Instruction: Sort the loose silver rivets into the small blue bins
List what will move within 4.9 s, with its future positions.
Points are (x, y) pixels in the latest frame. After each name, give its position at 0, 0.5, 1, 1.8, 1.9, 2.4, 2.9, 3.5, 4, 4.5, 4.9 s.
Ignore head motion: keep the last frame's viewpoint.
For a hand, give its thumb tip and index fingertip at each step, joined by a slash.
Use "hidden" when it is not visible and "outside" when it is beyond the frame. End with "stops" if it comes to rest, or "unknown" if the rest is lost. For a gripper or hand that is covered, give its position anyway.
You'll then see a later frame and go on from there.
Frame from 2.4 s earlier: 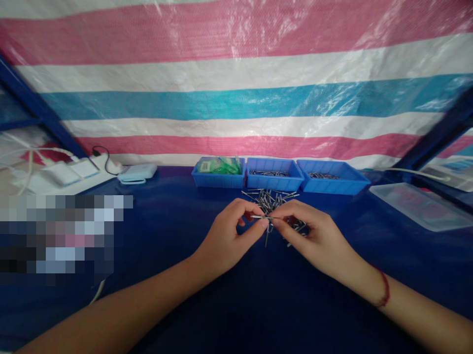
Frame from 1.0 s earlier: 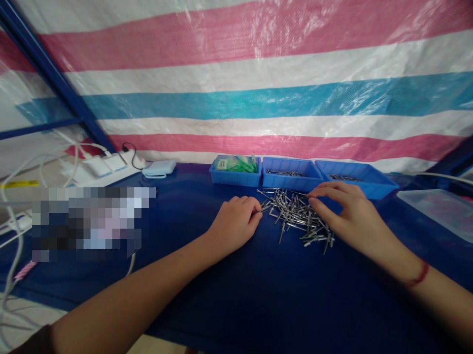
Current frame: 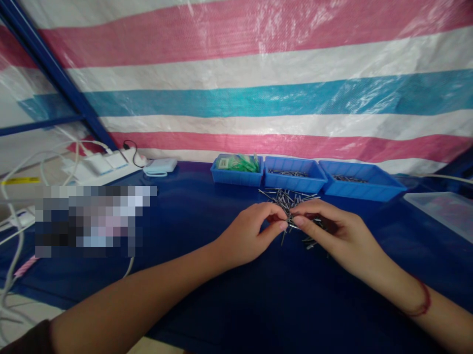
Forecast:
silver rivet: (289, 221) (290, 223) (289, 224) (284, 220) (291, 205) hidden hidden hidden hidden hidden hidden
silver rivet: hidden hidden hidden hidden hidden hidden (277, 222) (280, 213) (290, 221) stops
left hand: (285, 225)/(287, 224) (290, 229)/(291, 232) (290, 231)/(288, 232) (286, 223)/(282, 223) (284, 222)/(281, 212) (274, 226)/(284, 221) (274, 227)/(270, 228) (276, 213)/(276, 215) (290, 226)/(292, 226) (293, 231)/(293, 229) (294, 229)/(293, 227)
right hand: (295, 222)/(290, 217) (294, 224)/(290, 226) (296, 223)/(291, 225) (293, 221)/(288, 229) (305, 207)/(300, 215) (359, 171)/(359, 172) (310, 208)/(307, 201) (297, 220)/(292, 211) (298, 224)/(293, 223) stops

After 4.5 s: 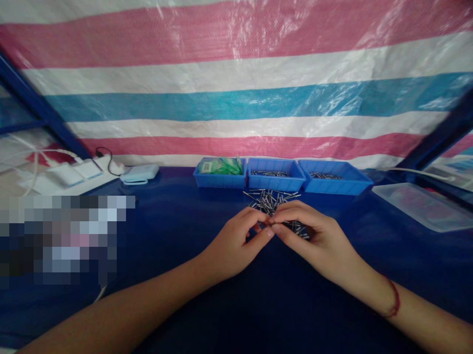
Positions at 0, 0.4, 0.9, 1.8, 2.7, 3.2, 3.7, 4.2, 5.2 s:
silver rivet: hidden hidden hidden (269, 231) (264, 235) (268, 219) (273, 225) (274, 226) (295, 184)
left hand: (273, 232)/(273, 230) (273, 230)/(273, 227) (268, 225)/(266, 223) (271, 244)/(264, 232) (260, 227)/(260, 232) (268, 224)/(266, 219) (268, 224)/(270, 222) (269, 226)/(273, 224) (264, 223)/(266, 207)
right hand: (276, 228)/(272, 226) (276, 229)/(273, 226) (277, 226)/(270, 224) (332, 171)/(333, 174) (271, 238)/(269, 239) (272, 227)/(268, 231) (270, 236)/(257, 234) (269, 234)/(259, 236) (307, 187)/(305, 193)

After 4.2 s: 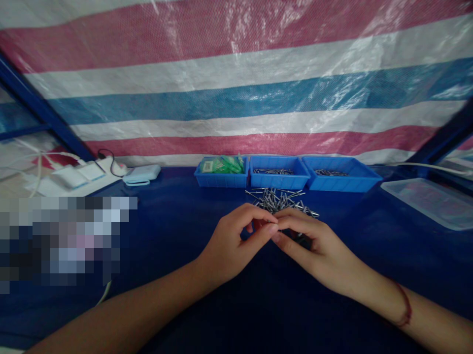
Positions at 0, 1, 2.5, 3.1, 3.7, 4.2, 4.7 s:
silver rivet: (277, 226) (299, 182) hidden hidden hidden hidden hidden
silver rivet: hidden hidden hidden hidden (271, 231) (272, 223) (274, 222)
left hand: (272, 227)/(276, 224) (267, 223)/(268, 207) (273, 235)/(271, 237) (266, 230)/(271, 229) (265, 231)/(262, 232) (264, 223)/(264, 225) (268, 221)/(268, 211)
right hand: (272, 235)/(261, 237) (311, 185)/(309, 191) (283, 210)/(281, 196) (282, 212)/(280, 198) (282, 213)/(279, 199) (281, 221)/(274, 214) (277, 231)/(272, 232)

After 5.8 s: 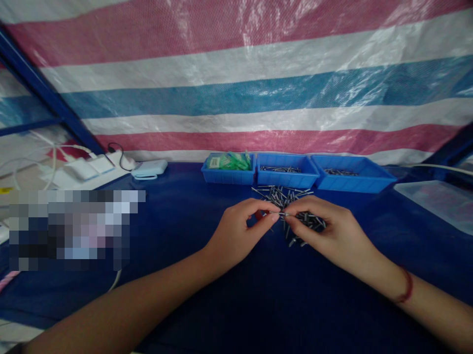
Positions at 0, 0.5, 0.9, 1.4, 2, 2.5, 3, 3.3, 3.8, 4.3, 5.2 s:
silver rivet: (283, 214) (324, 170) hidden hidden hidden hidden hidden hidden hidden hidden hidden
silver rivet: hidden hidden (266, 219) (273, 212) (282, 216) (281, 217) (275, 216) (301, 182) hidden hidden hidden
silver rivet: hidden hidden hidden hidden hidden hidden hidden hidden (262, 206) (260, 203) (283, 216)
left hand: (275, 216)/(280, 213) (269, 214)/(271, 203) (261, 220)/(264, 221) (266, 213)/(269, 214) (277, 219)/(278, 219) (280, 221)/(281, 219) (277, 218)/(276, 215) (274, 216)/(271, 204) (266, 217)/(260, 207) (256, 202)/(254, 205) (284, 222)/(284, 219)
right hand: (289, 217)/(285, 217) (334, 174)/(330, 174) (337, 172)/(337, 168) (291, 216)/(285, 210) (289, 218)/(287, 218) (290, 219)/(288, 219) (286, 224)/(280, 226) (318, 188)/(315, 192) (334, 174)/(337, 166) (303, 198)/(301, 188) (291, 220)/(287, 215)

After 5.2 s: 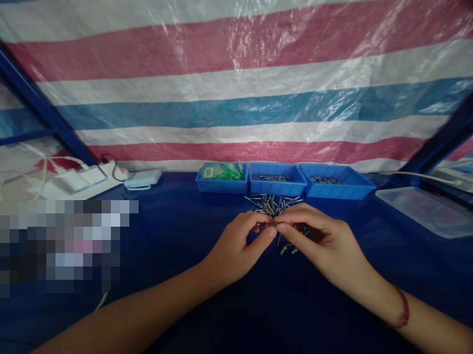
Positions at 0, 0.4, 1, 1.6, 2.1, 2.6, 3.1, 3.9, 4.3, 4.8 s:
silver rivet: hidden hidden hidden (259, 223) (258, 214) (272, 225) (273, 227) (267, 225) (316, 170) hidden
left hand: (274, 231)/(274, 228) (272, 228)/(272, 229) (271, 227)/(267, 228) (261, 230)/(256, 225) (254, 217)/(253, 222) (267, 227)/(266, 235) (273, 232)/(273, 231) (268, 230)/(266, 228) (268, 228)/(267, 221) (267, 233)/(264, 233)
right hand: (280, 228)/(276, 225) (281, 228)/(278, 226) (278, 230)/(271, 228) (321, 180)/(333, 170) (283, 219)/(280, 214) (278, 225)/(274, 226) (278, 229)/(273, 228) (277, 230)/(275, 231) (323, 180)/(317, 184) (308, 192)/(306, 193)

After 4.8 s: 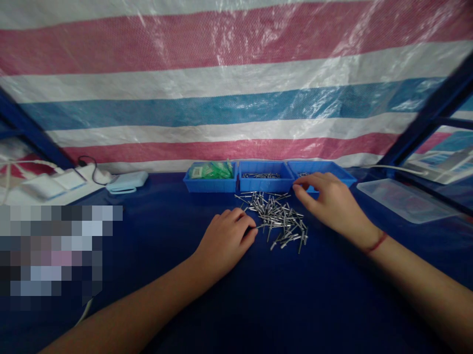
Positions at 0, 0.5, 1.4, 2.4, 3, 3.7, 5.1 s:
silver rivet: (260, 226) (262, 225) (261, 225) (279, 207) hidden hidden hidden
silver rivet: hidden hidden hidden hidden hidden (262, 231) (263, 219)
left hand: (257, 231)/(255, 230) (256, 227)/(257, 227) (256, 224)/(260, 222) (254, 220)/(258, 219) (264, 243)/(271, 237) (253, 227)/(258, 232) (254, 223)/(258, 221)
right hand: (295, 188)/(293, 189) (264, 231)/(260, 235) (262, 231)/(256, 234) (279, 211)/(274, 209) (306, 180)/(302, 177) (267, 231)/(261, 232) (268, 223)/(262, 219)

